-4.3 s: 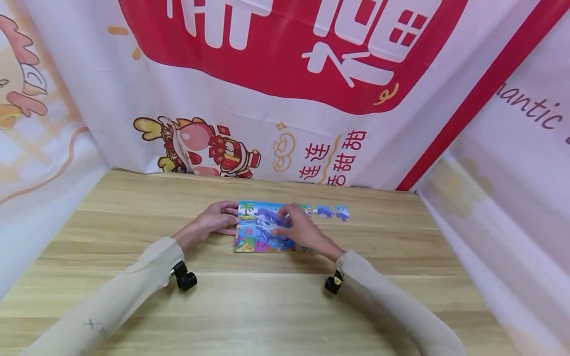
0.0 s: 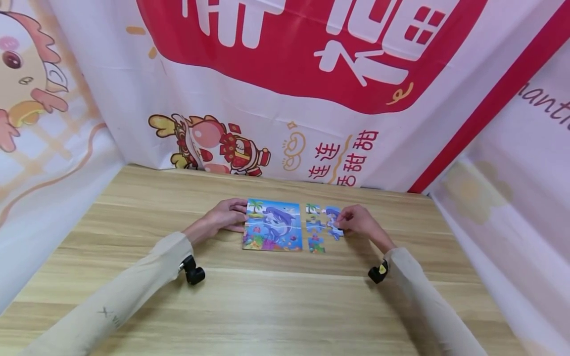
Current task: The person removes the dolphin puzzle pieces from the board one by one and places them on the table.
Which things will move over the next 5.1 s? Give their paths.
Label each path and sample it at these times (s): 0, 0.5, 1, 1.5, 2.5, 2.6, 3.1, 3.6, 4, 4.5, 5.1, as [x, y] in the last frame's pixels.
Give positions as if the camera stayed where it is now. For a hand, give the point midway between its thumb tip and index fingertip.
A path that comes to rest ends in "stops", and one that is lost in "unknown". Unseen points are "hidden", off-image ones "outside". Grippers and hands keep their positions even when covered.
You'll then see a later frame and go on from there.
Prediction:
blue dolphin tail puzzle piece: [291, 223] [291, 223] [291, 223] [291, 223] [291, 223] [291, 223] [293, 223] [292, 222] [292, 220] [293, 216] [320, 215]
right hand: [332, 223] [335, 222] [335, 223] [334, 219] [292, 219] [290, 220] [288, 223] [289, 220] [291, 221] [291, 218] [318, 212]

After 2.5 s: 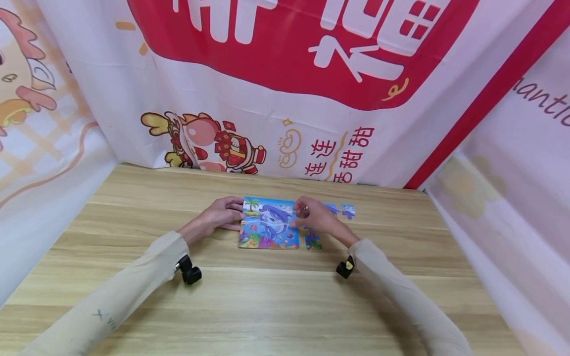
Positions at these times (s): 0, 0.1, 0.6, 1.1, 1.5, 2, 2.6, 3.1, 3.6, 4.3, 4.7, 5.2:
blue dolphin tail puzzle piece: [289, 221] [289, 221] [289, 221] [288, 220] [288, 218] [289, 214] [317, 213] [348, 218] [353, 225] stops
right hand: [288, 217] [286, 218] [285, 221] [286, 219] [287, 219] [287, 216] [314, 210] [348, 214] [353, 221] [352, 222] [353, 222] [345, 219]

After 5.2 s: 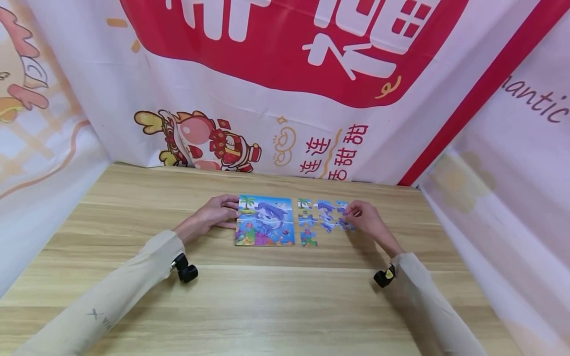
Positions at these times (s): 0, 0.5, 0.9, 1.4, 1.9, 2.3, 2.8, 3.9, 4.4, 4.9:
pink coral puzzle piece: [264, 238] [264, 238] [264, 238] [263, 238] [263, 237] [265, 232] [287, 224] [329, 240] stops
right hand: [339, 216] [292, 224] [270, 226] [265, 233] [266, 230] [269, 224] [282, 219] [329, 234] stops

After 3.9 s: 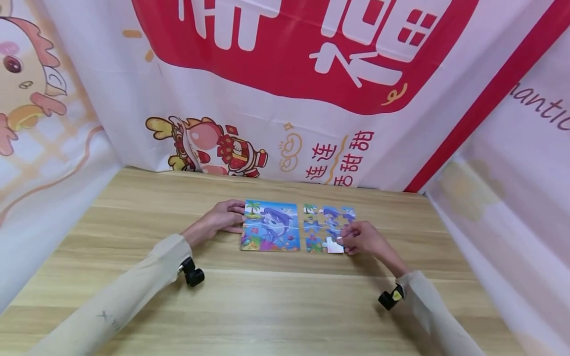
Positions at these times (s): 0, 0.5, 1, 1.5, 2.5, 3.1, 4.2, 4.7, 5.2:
blue corner puzzle piece with red fish: [290, 243] [290, 243] [290, 243] [290, 243] [290, 243] [290, 242] [318, 237] [352, 242] [358, 246]
right hand: [335, 240] [337, 241] [337, 238] [311, 235] [279, 235] [280, 232] [315, 225] [347, 232] [354, 236]

